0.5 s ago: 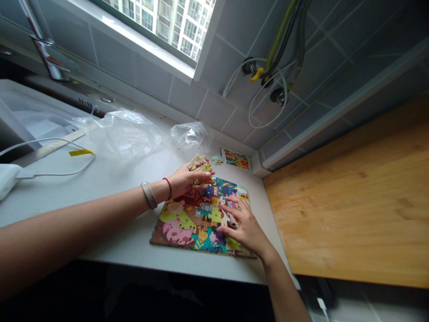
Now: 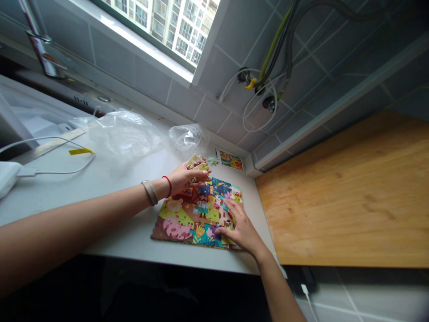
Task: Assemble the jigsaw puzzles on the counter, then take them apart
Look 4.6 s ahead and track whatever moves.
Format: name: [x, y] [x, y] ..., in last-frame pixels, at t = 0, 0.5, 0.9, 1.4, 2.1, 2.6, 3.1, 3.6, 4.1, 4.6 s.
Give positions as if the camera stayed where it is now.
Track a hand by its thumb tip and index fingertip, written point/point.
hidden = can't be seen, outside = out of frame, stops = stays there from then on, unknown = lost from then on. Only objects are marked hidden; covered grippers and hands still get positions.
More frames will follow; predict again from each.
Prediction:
brown and green edge puzzle piece: hidden hidden hidden hidden hidden [209, 171] [215, 173] [222, 170] [215, 190] hidden
left hand: [211, 173]/[206, 164] [211, 174]/[205, 164] [211, 173]/[205, 164] [210, 170]/[204, 163] [207, 168]/[204, 161] [208, 158]/[207, 163] [207, 171]/[207, 163] [204, 165]/[203, 163] [212, 170]/[207, 165] [208, 165]/[201, 162]
right hand: [216, 230]/[220, 200] [230, 228]/[227, 217] [229, 225]/[227, 213] [219, 238]/[217, 217] [208, 174]/[213, 171] [212, 174]/[212, 177] [218, 174]/[217, 171] [222, 173]/[222, 171] [214, 175]/[206, 180] unknown

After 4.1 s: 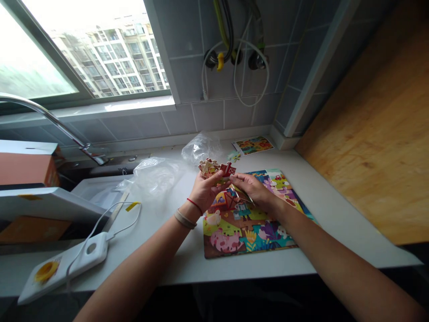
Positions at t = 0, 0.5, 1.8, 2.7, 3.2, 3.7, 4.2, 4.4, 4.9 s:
stack of puzzle pieces: [210, 169] [211, 170] [217, 175] stops
red puzzle piece: [227, 170] hidden [232, 185] stops
brown and green edge puzzle piece: [241, 190] hidden [247, 190] [245, 187] [244, 186] [258, 189] stops
left hand: [226, 172]/[222, 168] [223, 168]/[217, 168] [228, 175]/[224, 173] [228, 176]/[224, 175] stops

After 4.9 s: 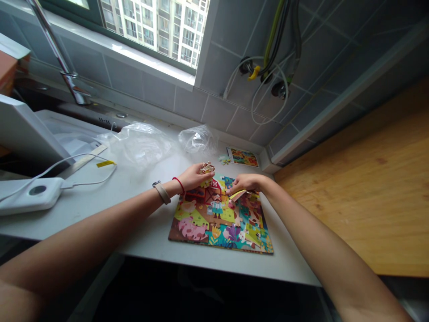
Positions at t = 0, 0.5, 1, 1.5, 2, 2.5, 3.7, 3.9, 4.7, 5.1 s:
brown and green edge puzzle piece: [237, 195] [231, 194] [235, 205] [238, 210] [227, 183] [225, 184] [244, 200] [247, 206] [248, 205] [217, 239]
left hand: [216, 175]/[212, 174] [216, 175]/[212, 175] [216, 175]/[212, 175] [217, 175]/[214, 175] [221, 171]/[214, 170] [224, 182]/[219, 172] [219, 180]/[214, 169] [220, 181]/[214, 169] [220, 184]/[214, 173] [221, 185]/[215, 173]
right hand: [224, 195]/[237, 195] [220, 195]/[236, 192] [222, 196]/[217, 190] [232, 199]/[223, 195] [228, 177]/[226, 177] [231, 179]/[228, 174] [247, 197]/[245, 195] [248, 202]/[248, 201] [251, 201]/[252, 200] [221, 235]/[222, 230]

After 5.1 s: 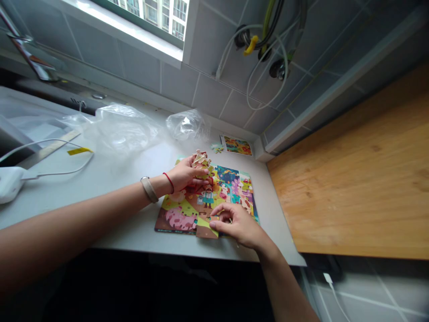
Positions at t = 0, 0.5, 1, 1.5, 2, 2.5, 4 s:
pale multicolored puzzle piece: hidden hidden hidden [227, 198] [216, 175] [217, 173] [221, 177]
left hand: [212, 174]/[206, 162] [211, 174]/[207, 161] [211, 174]/[208, 162] [212, 172]/[206, 160] [213, 171]/[208, 160] [215, 180]/[209, 167] [209, 161]/[204, 159]
right hand: [210, 225]/[212, 219] [209, 222]/[212, 217] [210, 222]/[219, 215] [213, 178]/[222, 185] [221, 173]/[226, 166] [217, 176]/[221, 171] [226, 171]/[226, 171]

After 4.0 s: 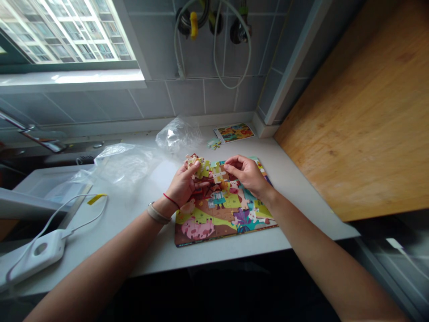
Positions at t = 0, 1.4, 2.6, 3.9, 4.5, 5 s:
pale multicolored puzzle piece: [218, 175] [216, 199] stops
yellow-green patterned puzzle piece: hidden [213, 176] [224, 183] [255, 148] [241, 155] [227, 168]
left hand: [203, 163]/[199, 162] [211, 169]/[205, 166] [217, 179]/[208, 170] [205, 163]/[198, 162] [204, 163]/[199, 162] [201, 166]/[197, 163]
right hand: [223, 166]/[225, 165] [217, 172]/[222, 175] [218, 173]/[222, 172] [261, 141]/[260, 140] [245, 149]/[246, 148] [252, 146]/[249, 145]

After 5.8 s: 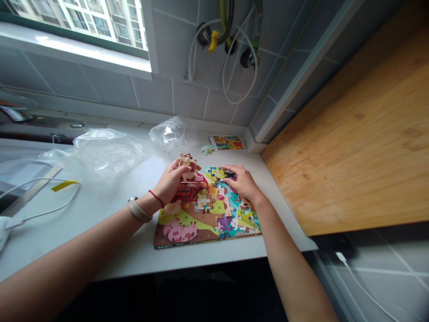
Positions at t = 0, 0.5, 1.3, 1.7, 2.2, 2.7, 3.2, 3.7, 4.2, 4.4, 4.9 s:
yellow-green patterned puzzle piece: [218, 174] [219, 175] [221, 177] [222, 178] [216, 182] [212, 184] hidden hidden hidden hidden hidden
pink and maroon puzzle piece: hidden hidden hidden hidden hidden hidden [205, 174] [216, 171] [210, 182] [208, 176] [206, 174]
left hand: [193, 168]/[191, 164] [194, 168]/[191, 165] [194, 168]/[192, 164] [196, 170]/[193, 166] [196, 171]/[194, 166] [195, 170]/[194, 165] [207, 177]/[202, 171] [203, 172]/[201, 170] [208, 181]/[203, 172] [204, 177]/[197, 167] [203, 175]/[195, 166]
right hand: [225, 178]/[220, 167] [234, 168]/[227, 162] [222, 183]/[220, 172] [222, 184]/[217, 174] [224, 188]/[213, 183] [217, 193]/[213, 197] [206, 181]/[208, 182] [221, 168]/[220, 168] [214, 174]/[212, 174] [225, 165]/[220, 166] [220, 169]/[217, 167]

